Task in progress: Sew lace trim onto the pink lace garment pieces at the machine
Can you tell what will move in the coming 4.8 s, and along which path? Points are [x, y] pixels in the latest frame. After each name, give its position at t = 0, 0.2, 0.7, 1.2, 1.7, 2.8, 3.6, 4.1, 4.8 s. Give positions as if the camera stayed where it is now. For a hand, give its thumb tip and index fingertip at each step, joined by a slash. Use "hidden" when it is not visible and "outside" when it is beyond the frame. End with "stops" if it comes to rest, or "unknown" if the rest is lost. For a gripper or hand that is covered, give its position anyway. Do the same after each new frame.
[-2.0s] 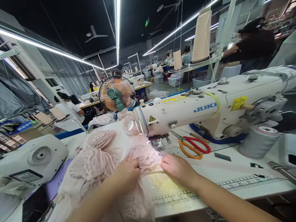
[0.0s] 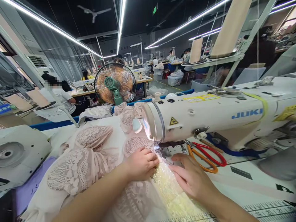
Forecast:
pink lace bra garment: [137, 176] [137, 174] [136, 173] [136, 176] [141, 175] [149, 173] [149, 172] [148, 168] [147, 159]
left hand: [156, 170]/[159, 163] [153, 164]/[157, 158] [151, 158]/[155, 152] [154, 174]/[153, 173] [147, 149]/[149, 152] [155, 163]/[152, 165] [156, 158]/[153, 158] [154, 166]/[155, 160] [149, 179]/[145, 149]
right hand: [177, 169]/[170, 169] [177, 169]/[171, 169] [177, 169]/[172, 170] [179, 166]/[171, 168] [160, 206]/[151, 195] [177, 181]/[164, 173] [174, 172]/[162, 168] [172, 173]/[166, 175] [171, 171]/[163, 164]

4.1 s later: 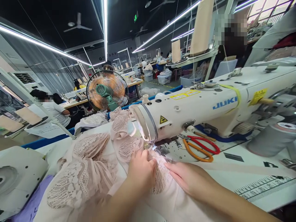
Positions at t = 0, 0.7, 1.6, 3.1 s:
pink lace bra garment: [149, 170] [148, 160] [144, 150] [142, 148]
left hand: [155, 166]/[155, 160] [152, 180]/[144, 151] [140, 158]/[136, 139] [164, 184]/[166, 178]
right hand: [172, 170]/[168, 173] [172, 168]/[163, 163] [172, 170]/[167, 168] [184, 182]/[171, 175]

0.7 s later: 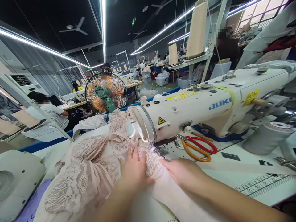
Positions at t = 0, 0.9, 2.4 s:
pink lace bra garment: [147, 162] [143, 152] [142, 150]
left hand: [151, 182]/[144, 152] [140, 160]/[135, 141] [164, 185]/[166, 179]
right hand: [171, 170]/[163, 164] [172, 171]/[166, 169] [184, 183]/[171, 176]

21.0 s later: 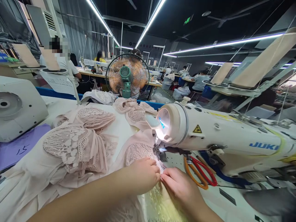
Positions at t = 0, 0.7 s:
pink lace bra garment: [134, 178] [132, 170]
left hand: [152, 182]/[154, 181] [150, 170]/[154, 167]
right hand: [165, 176]/[165, 183] [164, 172]/[159, 168]

